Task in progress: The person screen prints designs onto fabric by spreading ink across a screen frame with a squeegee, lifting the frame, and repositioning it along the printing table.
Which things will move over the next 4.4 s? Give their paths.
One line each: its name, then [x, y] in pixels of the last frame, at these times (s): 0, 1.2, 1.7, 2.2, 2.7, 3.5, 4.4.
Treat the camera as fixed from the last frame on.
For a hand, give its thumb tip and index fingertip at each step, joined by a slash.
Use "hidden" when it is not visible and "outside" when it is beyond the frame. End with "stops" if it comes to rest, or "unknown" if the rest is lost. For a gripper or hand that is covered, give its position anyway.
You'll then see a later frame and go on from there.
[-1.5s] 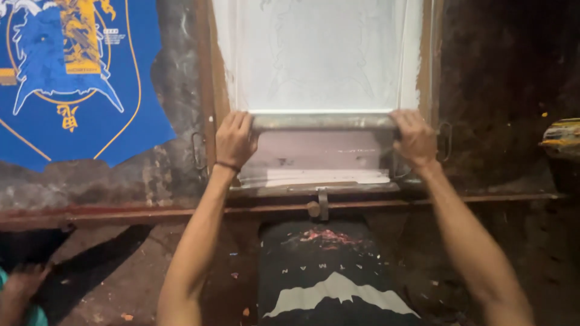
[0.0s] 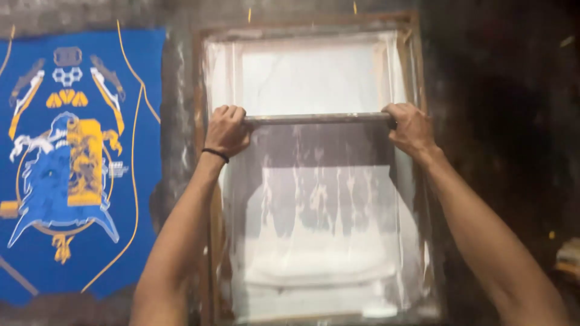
long metal-handled squeegee: [317, 120] [278, 248] [311, 148] [332, 15] [317, 114] [346, 92] [335, 191]
left hand: [250, 126]/[242, 120] [205, 254]/[200, 243] [235, 146]/[230, 137] [258, 27]/[250, 18] [241, 150]/[233, 141] [273, 115]/[267, 104] [265, 165]/[261, 156]
right hand: [396, 124]/[385, 113] [363, 256]/[354, 243] [394, 166]/[387, 150] [416, 19]/[408, 7] [392, 95]/[380, 86] [429, 89]/[418, 75] [416, 239]/[418, 212]

